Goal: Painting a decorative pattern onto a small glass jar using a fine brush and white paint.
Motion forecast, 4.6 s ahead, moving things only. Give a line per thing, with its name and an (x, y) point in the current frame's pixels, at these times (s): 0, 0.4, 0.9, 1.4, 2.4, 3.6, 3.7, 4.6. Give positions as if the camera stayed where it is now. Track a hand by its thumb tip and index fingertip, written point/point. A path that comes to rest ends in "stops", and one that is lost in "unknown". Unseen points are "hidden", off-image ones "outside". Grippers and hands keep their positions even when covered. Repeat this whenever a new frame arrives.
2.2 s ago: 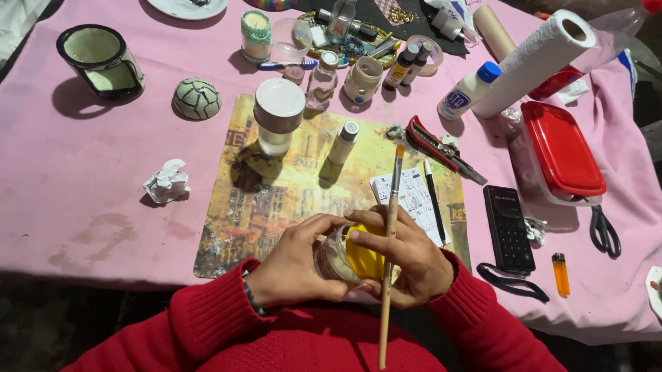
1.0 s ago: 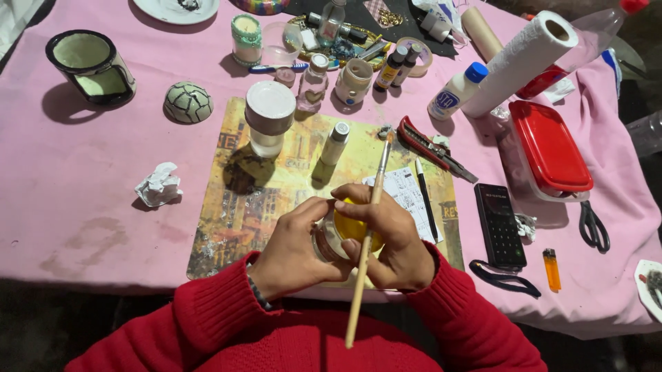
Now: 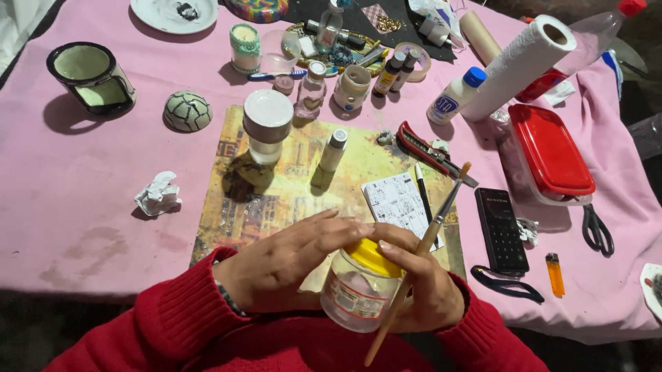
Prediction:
clear jar with yellow lid: (361, 284) (355, 286) (356, 283) (397, 174) (381, 122) stops
wooden-handled paintbrush: (421, 258) (421, 265) (421, 266) (449, 173) (410, 116) (429, 247) (422, 249) (429, 199)
crumpled white tissue: (157, 194) (157, 194) (157, 194) (157, 194) (157, 194) (316, 208) (342, 223) (345, 183)
left hand: (339, 301)/(361, 234) (335, 298)/(353, 253) (338, 291)/(356, 250) (334, 279)/(341, 213) (220, 200)/(201, 174) (301, 208)/(304, 211) (327, 226)/(334, 230) (335, 183)/(337, 177)
right hand: (355, 308)/(389, 245) (361, 311)/(381, 255) (352, 312)/(381, 256) (379, 208)/(426, 146) (376, 139)/(390, 113) (402, 265)/(405, 231) (397, 267)/(399, 233) (423, 211)/(402, 191)

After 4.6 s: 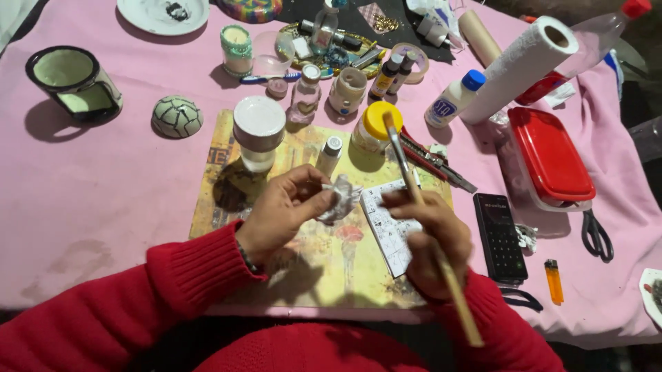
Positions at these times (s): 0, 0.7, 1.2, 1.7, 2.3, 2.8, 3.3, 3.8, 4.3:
wooden-handled paintbrush: (427, 219) (383, 211) (393, 204) (395, 207) (438, 229) (446, 205) (441, 232) (439, 223) (463, 197)
crumpled white tissue: (339, 200) (337, 198) (340, 185) (344, 192) (329, 188) (333, 197) (327, 226) (326, 228) (329, 202)
left hand: (330, 197)/(332, 190) (342, 228)/(336, 207) (329, 201)/(331, 194) (328, 210)/(324, 198) (325, 205)/(326, 179) (316, 203)/(331, 186) (339, 237)/(338, 225) (339, 234)/(332, 229) (330, 202)/(334, 192)
right hand: (420, 233)/(398, 209) (348, 218)/(359, 208) (361, 209)/(370, 201) (364, 206)/(375, 198) (421, 225)/(407, 212) (428, 196)/(403, 204) (398, 216)/(379, 219) (380, 228)/(371, 221) (440, 198)/(425, 191)

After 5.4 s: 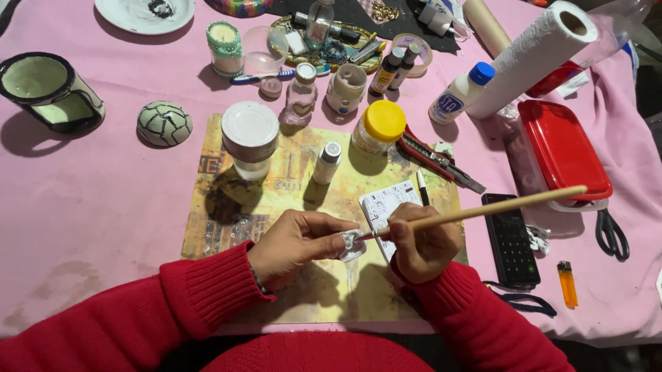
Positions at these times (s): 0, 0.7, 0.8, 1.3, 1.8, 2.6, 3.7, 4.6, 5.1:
wooden-handled paintbrush: (460, 215) (454, 228) (454, 225) (462, 204) (446, 227) (447, 187) (330, 69) (415, 239) (412, 241)
crumpled white tissue: (351, 245) (337, 246) (337, 245) (332, 220) (323, 228) (335, 230) hidden (330, 255) (330, 255)
small glass bottle with heart and white cap: (300, 96) (300, 96) (300, 96) (300, 96) (300, 96) (300, 96) (304, 82) (361, 225) (357, 215)
left hand: (341, 238)/(355, 228) (341, 238)/(344, 238) (343, 238)/(347, 236) (330, 222)/(333, 205) (329, 218)/(333, 223) (330, 232)/(338, 231) (336, 255)/(342, 236) (318, 236)/(320, 222) (345, 254)/(332, 189)
right hand: (400, 219)/(396, 222) (398, 232)/(389, 232) (403, 230)/(393, 227) (435, 198)/(424, 204) (395, 225)/(385, 219) (440, 181)/(433, 150) (307, 83)/(331, 54) (370, 246)/(411, 226) (361, 244)/(402, 233)

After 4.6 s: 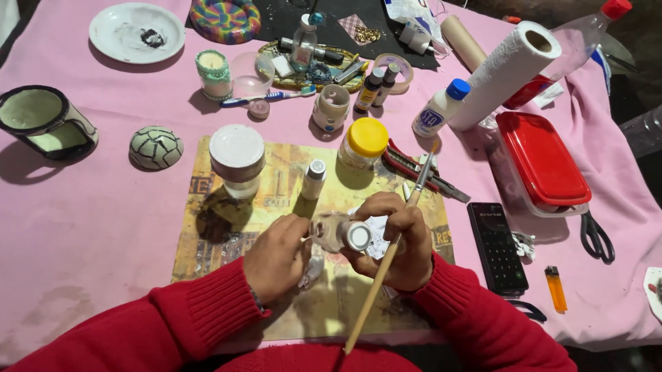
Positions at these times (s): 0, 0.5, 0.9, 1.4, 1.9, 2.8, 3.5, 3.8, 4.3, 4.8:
wooden-handled paintbrush: (392, 245) (390, 247) (391, 252) (387, 240) (399, 252) (419, 264) stops
small glass bottle with heart and white cap: (339, 234) (335, 224) (332, 227) (336, 239) (324, 243) (323, 255) (321, 254) (320, 254) (319, 252) (316, 249)
left hand: (303, 247)/(305, 234) (327, 263)/(311, 200) (325, 250)/(327, 231) (330, 265)/(340, 223) (327, 262)/(329, 227) (331, 280)/(335, 241) (336, 289)/(334, 240) (336, 281)/(333, 240) (336, 283)/(328, 237) (337, 278)/(328, 234)
right hand: (351, 253)/(388, 232) (343, 252)/(379, 239) (339, 261)/(377, 247) (358, 255)/(380, 222) (357, 275)/(379, 227) (341, 278)/(376, 273) (340, 276)/(381, 275) (338, 274)/(384, 277) (341, 273)/(380, 268) (349, 270)/(372, 277)

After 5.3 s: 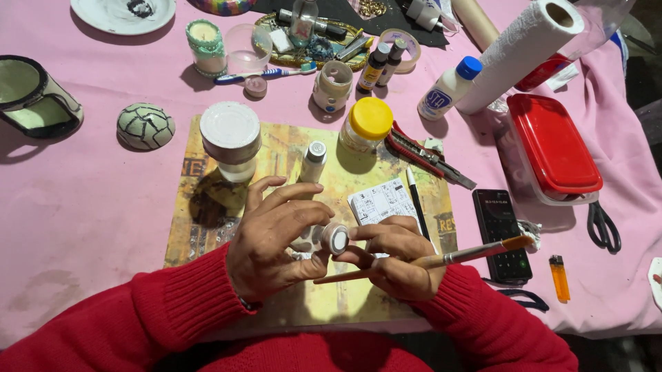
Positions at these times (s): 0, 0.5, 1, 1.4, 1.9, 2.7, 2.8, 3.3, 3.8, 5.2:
wooden-handled paintbrush: (428, 260) (424, 260) (424, 263) (426, 269) (422, 265) (418, 268) (417, 268) (416, 270) (417, 274) (421, 266)
small glass bottle with heart and white cap: (313, 236) (312, 235) (308, 233) (305, 231) (298, 224) (296, 224) (296, 224) (296, 223) (295, 225) (300, 227)
left hand: (333, 266)/(324, 222) (330, 261)/(322, 223) (325, 254)/(319, 224) (318, 247)/(317, 223) (324, 240)/(314, 226) (326, 236)/(317, 229) (326, 238)/(317, 229) (319, 238)/(316, 227) (324, 239)/(319, 227) (325, 243)/(318, 232)
right hand: (342, 257)/(379, 263) (344, 255)/(379, 261) (345, 254)/(368, 265) (342, 259)/(374, 271) (336, 259)/(378, 266) (336, 254)/(375, 264) (337, 254)/(374, 267) (336, 258)/(371, 269) (362, 262)/(374, 270) (350, 247)/(380, 265)

